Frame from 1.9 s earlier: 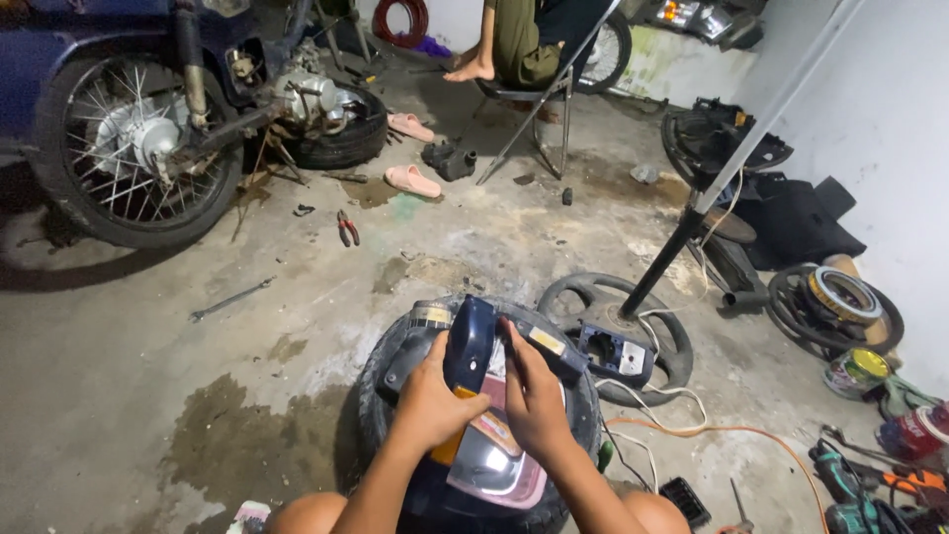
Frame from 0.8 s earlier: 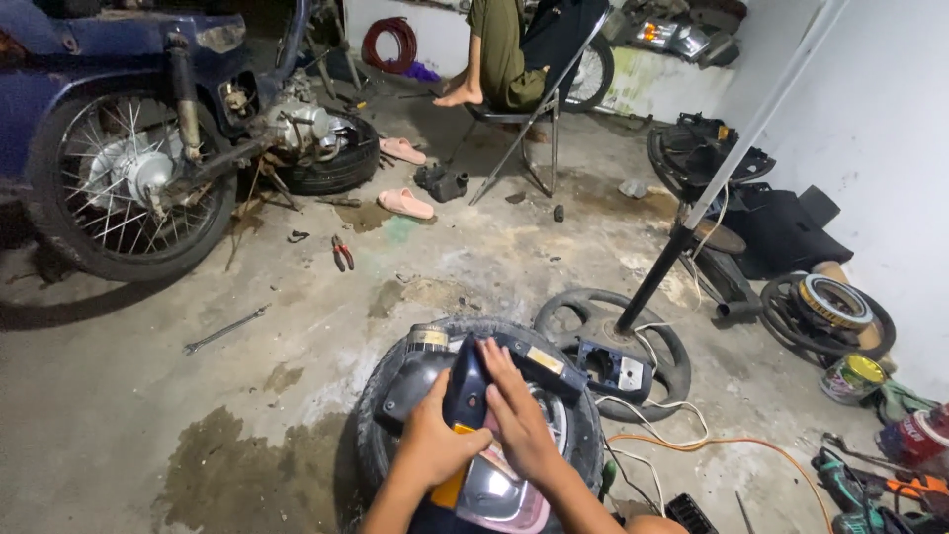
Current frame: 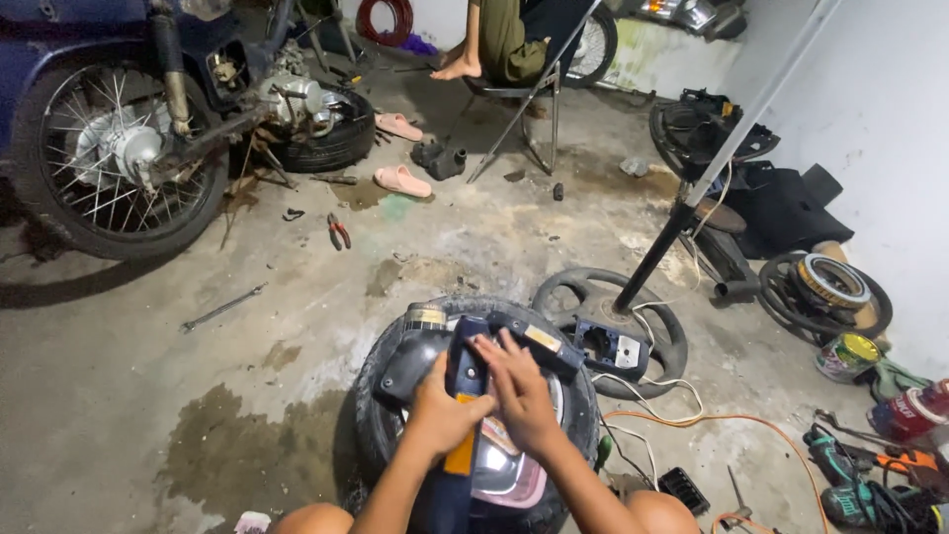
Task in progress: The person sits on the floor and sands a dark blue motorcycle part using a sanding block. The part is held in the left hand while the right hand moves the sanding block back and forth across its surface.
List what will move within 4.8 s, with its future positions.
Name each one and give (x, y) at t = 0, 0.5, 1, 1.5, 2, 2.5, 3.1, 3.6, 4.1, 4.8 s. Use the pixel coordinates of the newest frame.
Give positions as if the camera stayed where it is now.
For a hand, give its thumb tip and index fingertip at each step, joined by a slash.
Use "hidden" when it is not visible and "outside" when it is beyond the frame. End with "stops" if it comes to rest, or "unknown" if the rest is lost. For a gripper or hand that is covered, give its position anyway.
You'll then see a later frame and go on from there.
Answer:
dark blue motorcycle cover with orange reflector: (463, 406) (468, 421) (470, 418) (466, 422) (458, 418) (456, 425) (463, 430) (456, 423) (456, 395) (451, 423)
dark red sanding block: (480, 350) (483, 344) (488, 337) (485, 345) (473, 347) (470, 349) (487, 340) (479, 346) (514, 333) (476, 344)
left hand: (492, 397)/(474, 364) (493, 409)/(486, 382) (498, 411)/(490, 379) (496, 408)/(484, 380) (484, 401)/(478, 369) (486, 398)/(478, 357) (492, 415)/(461, 360) (486, 405)/(477, 355) (486, 411)/(443, 338) (500, 426)/(468, 356)
right hand: (492, 367)/(474, 344) (505, 355)/(480, 339) (507, 342)/(479, 332) (500, 350)/(477, 339) (490, 362)/(468, 347) (484, 366)/(462, 352) (501, 350)/(477, 336) (490, 365)/(472, 344) (539, 339)/(511, 317) (485, 375)/(471, 340)

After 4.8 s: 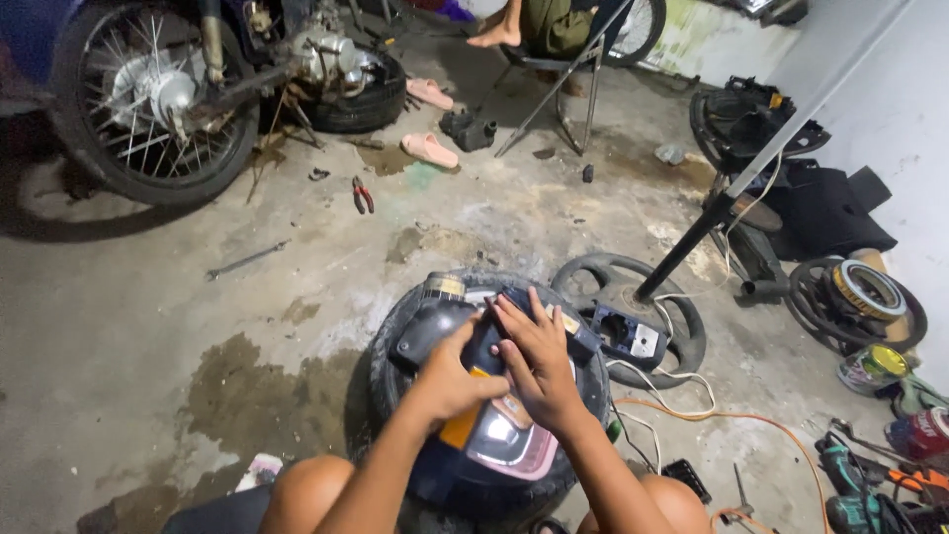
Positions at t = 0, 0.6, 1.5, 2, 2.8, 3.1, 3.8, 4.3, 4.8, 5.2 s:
dark blue motorcycle cover with orange reflector: (467, 389) (472, 407) (475, 394) (482, 404) (475, 372) (482, 386) (468, 375) stops
dark red sanding block: (500, 313) (500, 315) (506, 315) (504, 313) (537, 305) (507, 310) (502, 328) (504, 330) (506, 330) (543, 320)
left hand: (516, 396)/(488, 326) (541, 401)/(512, 347) (523, 387)/(484, 313) (534, 419)/(506, 336) (500, 384)/(478, 296) (512, 393)/(488, 306) (491, 377)/(471, 305) (493, 384)/(468, 308) (496, 390)/(464, 310) (502, 387)/(462, 299)
right hand: (506, 345)/(495, 308) (513, 342)/(491, 313) (518, 342)/(498, 308) (518, 341)/(495, 311) (551, 332)/(535, 298) (518, 339)/(505, 305) (492, 360)/(504, 313) (494, 357)/(510, 315) (500, 347)/(508, 313) (564, 313)/(538, 296)

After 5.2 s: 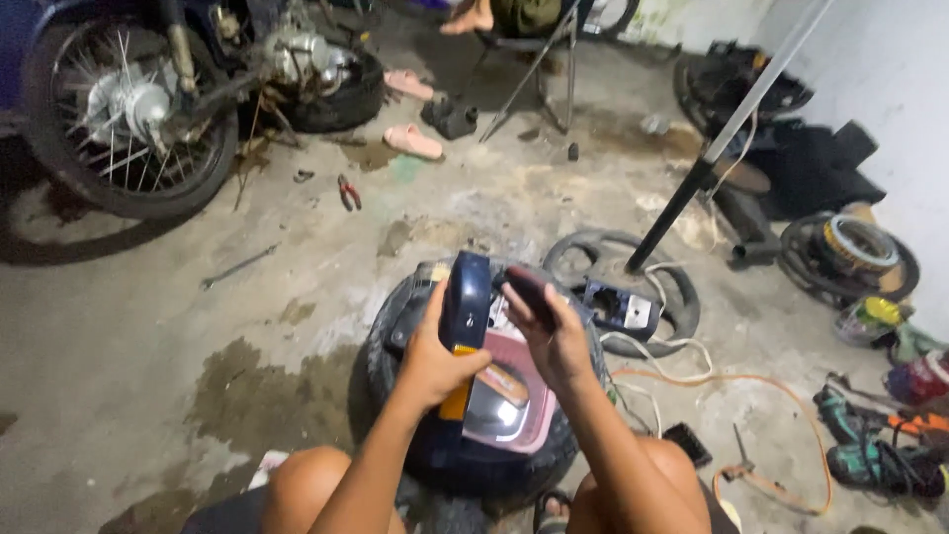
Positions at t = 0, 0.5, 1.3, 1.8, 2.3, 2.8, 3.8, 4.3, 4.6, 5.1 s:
dark blue motorcycle cover with orange reflector: (460, 349) (449, 353) (436, 346) (457, 351) (468, 359) (468, 368) (473, 370) (473, 379) stops
dark red sanding block: (528, 294) hidden hidden (501, 293) (506, 291) (489, 285) (490, 304) (491, 310) (488, 314) (485, 316)
left hand: (490, 361)/(445, 280) (479, 365)/(429, 281) (463, 356)/(416, 280) (489, 355)/(437, 287) (504, 346)/(453, 291) (483, 306)/(465, 298) (480, 321)/(467, 303) (480, 333)/(469, 310) (478, 325)/(464, 311) (472, 316)/(463, 305)
right hand: (547, 285)/(521, 271) (464, 345)/(464, 347) (470, 359)/(471, 373) (510, 305)/(494, 287) (506, 305)/(503, 284) (489, 314)/(488, 281) (472, 320)/(488, 292) (481, 314)/(494, 297) (473, 324)/(490, 301) (466, 322)/(485, 304)

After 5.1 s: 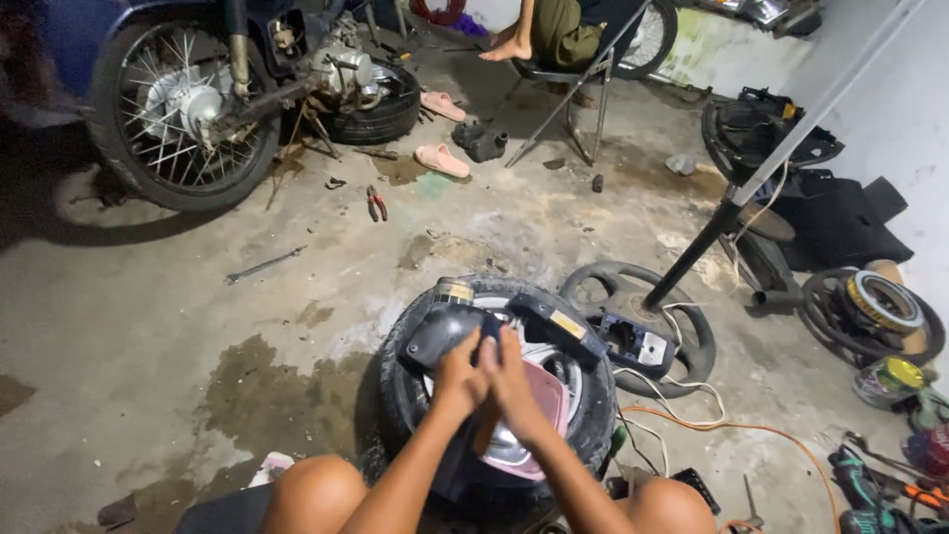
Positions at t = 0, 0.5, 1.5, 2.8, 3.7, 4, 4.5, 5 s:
dark red sanding block: (501, 341) (506, 329) (525, 316) (524, 322) (512, 316) stops
left hand: (488, 340)/(479, 328) (477, 322)/(471, 310) (490, 330)/(490, 318) (479, 323)/(479, 318) (476, 322)/(468, 310) (485, 334)/(473, 323) (489, 328)/(482, 320) (494, 337)/(487, 327)
right hand: (483, 345)/(502, 329) (494, 361)/(503, 319) (535, 349)/(531, 318) (509, 368)/(518, 313) (493, 364)/(501, 332) (504, 348)/(503, 321) (520, 336)/(515, 317) (514, 344)/(508, 326)

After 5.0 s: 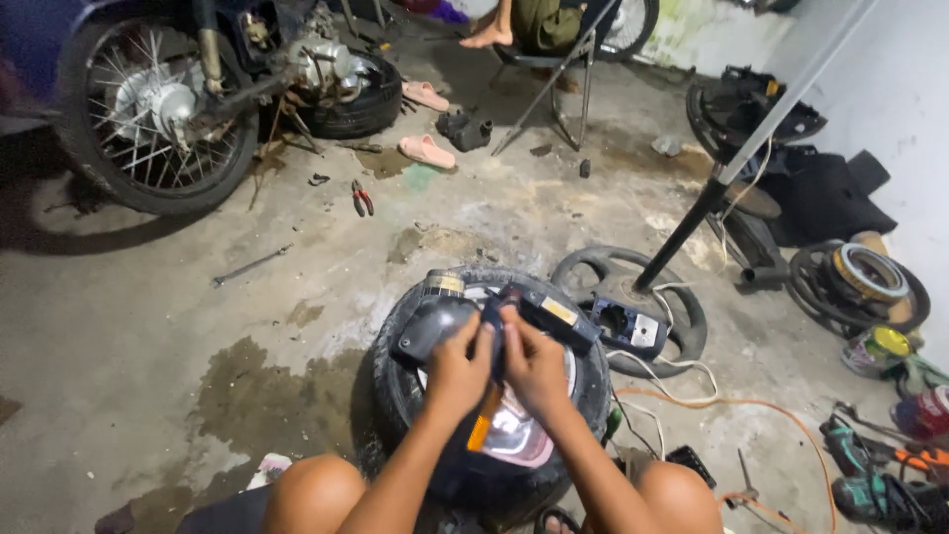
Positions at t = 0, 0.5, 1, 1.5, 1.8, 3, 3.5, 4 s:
dark blue motorcycle cover with orange reflector: (482, 386) (478, 385) (494, 383) (490, 389) (497, 385) (477, 355) (474, 358) (477, 364)
dark red sanding block: (509, 307) (510, 308) (519, 314) (519, 322) (525, 313) (539, 305) (513, 311) (499, 308)
left hand: (487, 323)/(480, 314) (478, 320)/(477, 310) (494, 338)/(495, 323) (491, 330)/(493, 316) (501, 338)/(503, 319) (516, 372)/(496, 297) (507, 359)/(484, 283) (498, 367)/(486, 294)
right hand: (508, 330)/(501, 312) (498, 336)/(497, 316) (518, 314)/(505, 329) (507, 326)/(495, 338) (528, 314)/(516, 321) (534, 323)/(540, 294) (515, 335)/(508, 302) (504, 332)/(488, 308)

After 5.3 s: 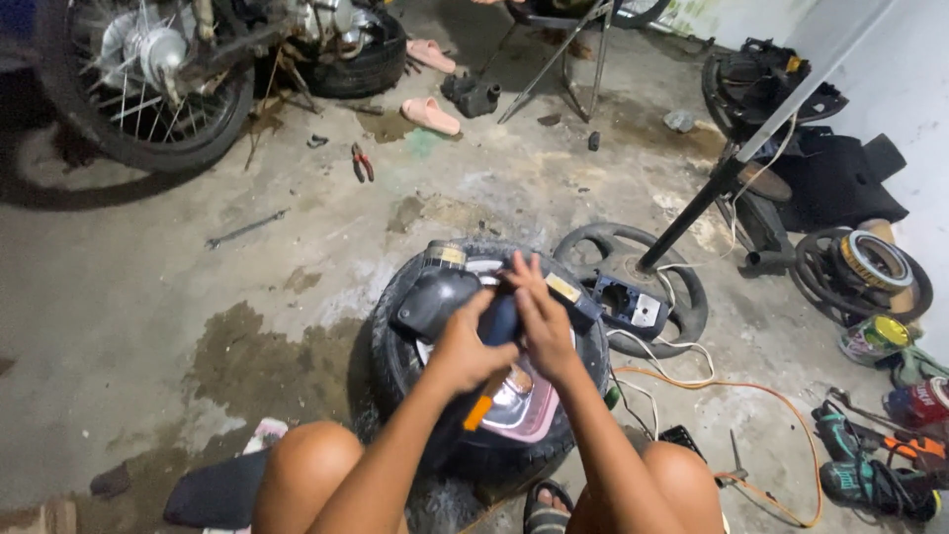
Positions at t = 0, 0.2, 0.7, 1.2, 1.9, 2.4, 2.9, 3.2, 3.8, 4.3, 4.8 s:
dark blue motorcycle cover with orange reflector: (486, 360) (483, 360) (489, 338) (496, 346) (492, 342) (492, 342) (493, 345) (492, 348) (442, 353) (454, 356) (462, 352)
dark red sanding block: (513, 274) (502, 282) (585, 276) (569, 295) (546, 289) (533, 280) (534, 280) (532, 281) hidden hidden (533, 304)
left hand: (518, 360)/(508, 303) (508, 351)/(494, 299) (524, 358)/(503, 282) (530, 374)/(512, 290) (523, 367)/(510, 282) (515, 346)/(497, 279) (514, 324)/(506, 264) (514, 304)/(504, 270) (461, 286)/(443, 261) (469, 283)/(462, 272) (484, 283)/(474, 275)
right hand: (519, 291)/(503, 275) (509, 306)/(490, 288) (596, 273)/(587, 257) (581, 281)/(567, 267) (552, 290)/(544, 265) (533, 302)/(531, 266) (530, 293)/(528, 263) (534, 288)/(530, 263) (454, 373)/(453, 373) (456, 364)/(456, 368) (532, 312)/(526, 294)

